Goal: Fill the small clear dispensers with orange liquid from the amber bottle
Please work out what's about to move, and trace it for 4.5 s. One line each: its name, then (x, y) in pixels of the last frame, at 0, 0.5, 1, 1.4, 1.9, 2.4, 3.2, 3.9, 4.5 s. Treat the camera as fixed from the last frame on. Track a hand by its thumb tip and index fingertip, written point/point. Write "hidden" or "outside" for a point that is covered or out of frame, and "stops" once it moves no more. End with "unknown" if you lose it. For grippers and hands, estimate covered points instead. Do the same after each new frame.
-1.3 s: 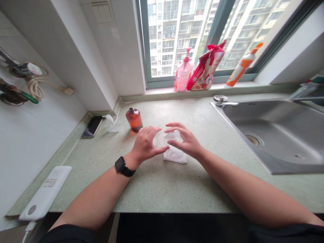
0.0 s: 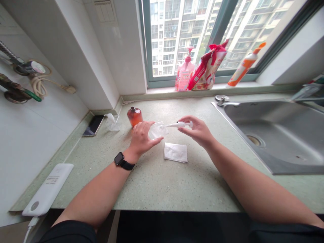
clear square dispenser bottle: (156, 131) (157, 131) (157, 131) (158, 132) (159, 132) (159, 132) (167, 133) (176, 121) (178, 119)
white pump head with tube: (182, 125) (182, 126) (195, 117) (195, 122) (194, 124) (194, 124) (190, 124) stops
amber bottle: (135, 117) (135, 117) (135, 117) (135, 117) (135, 117) (135, 117) (135, 117) (135, 118) (150, 123)
left hand: (162, 138)/(156, 124) (162, 137)/(155, 124) (163, 138)/(156, 125) (163, 139)/(156, 125) (163, 139)/(157, 126) (163, 139)/(157, 126) (169, 146)/(161, 125) (141, 122)/(128, 113) (155, 128)/(147, 117)
right hand: (177, 129)/(178, 123) (178, 130)/(177, 125) (190, 118)/(190, 115) (193, 124)/(191, 122) (191, 125)/(189, 124) (191, 124)/(189, 120) (167, 146)/(166, 128) (173, 130)/(178, 118) (176, 127)/(180, 115)

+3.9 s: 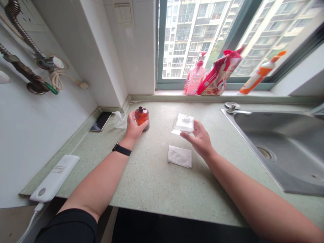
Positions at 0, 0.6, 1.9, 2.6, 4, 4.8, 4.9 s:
clear square dispenser bottle: (183, 125) (185, 123) (189, 123) stops
amber bottle: (142, 118) (156, 124) (167, 134) stops
left hand: (147, 122)/(135, 112) (161, 130)/(154, 118) (169, 144)/(166, 127) (170, 142)/(165, 125) (173, 142)/(167, 124) stops
right hand: (180, 133)/(185, 121) (182, 131)/(188, 119) (189, 130)/(196, 115) (192, 129)/(194, 115) (196, 129)/(197, 114) stops

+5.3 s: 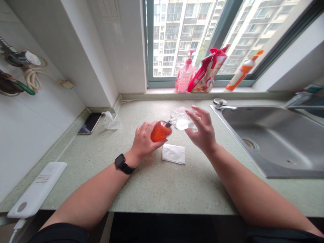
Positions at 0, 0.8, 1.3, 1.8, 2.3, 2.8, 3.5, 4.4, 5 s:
right hand: (188, 125)/(187, 111) (188, 125)/(187, 111) (189, 124)/(186, 111) (179, 130)/(186, 111) stops

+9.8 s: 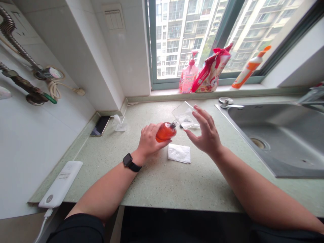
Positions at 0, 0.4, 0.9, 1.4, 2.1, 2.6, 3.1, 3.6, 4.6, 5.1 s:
clear square dispenser bottle: (184, 115) (184, 115) (184, 115) (177, 113) (166, 108) (166, 109) (164, 110) stops
amber bottle: (165, 132) (165, 132) (165, 132) (163, 131) (160, 127) (161, 128) stops
left hand: (171, 141)/(164, 124) (171, 141)/(164, 124) (171, 141)/(164, 124) (170, 139)/(161, 125) (166, 134)/(156, 123) (168, 136)/(157, 124) (169, 138)/(157, 125) (169, 139)/(157, 125) (166, 135)/(157, 122) (166, 135)/(158, 123)
right hand: (186, 129)/(194, 113) (186, 129)/(195, 112) (186, 129)/(195, 111) (182, 126)/(186, 107) (173, 121)/(170, 100) (173, 121)/(168, 101) (173, 123)/(167, 103) (173, 123)/(167, 104) stops

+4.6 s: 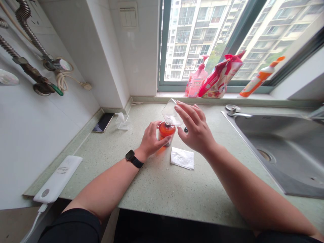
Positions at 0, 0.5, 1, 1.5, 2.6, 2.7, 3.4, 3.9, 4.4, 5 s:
clear square dispenser bottle: (172, 113) (172, 112) (171, 112) (170, 112) (171, 112) (171, 112) (175, 114) (191, 105) (179, 132) (172, 137)
amber bottle: (167, 132) (167, 132) (166, 132) (167, 132) (167, 132) (166, 132) (167, 132) (166, 132) (155, 125) (154, 122)
left hand: (171, 138)/(163, 124) (171, 137)/(164, 124) (171, 137)/(164, 124) (171, 137)/(164, 124) (171, 137)/(164, 124) (171, 137)/(164, 124) (171, 138)/(163, 124) (171, 140)/(163, 124) (160, 130)/(152, 117) (170, 142)/(168, 129)
right hand: (181, 125)/(176, 106) (181, 125)/(175, 106) (181, 125)/(174, 107) (180, 125)/(173, 107) (181, 124)/(172, 107) (181, 125)/(174, 105) (180, 126)/(178, 104) (191, 119)/(201, 95) (179, 138)/(182, 129) (174, 144)/(173, 137)

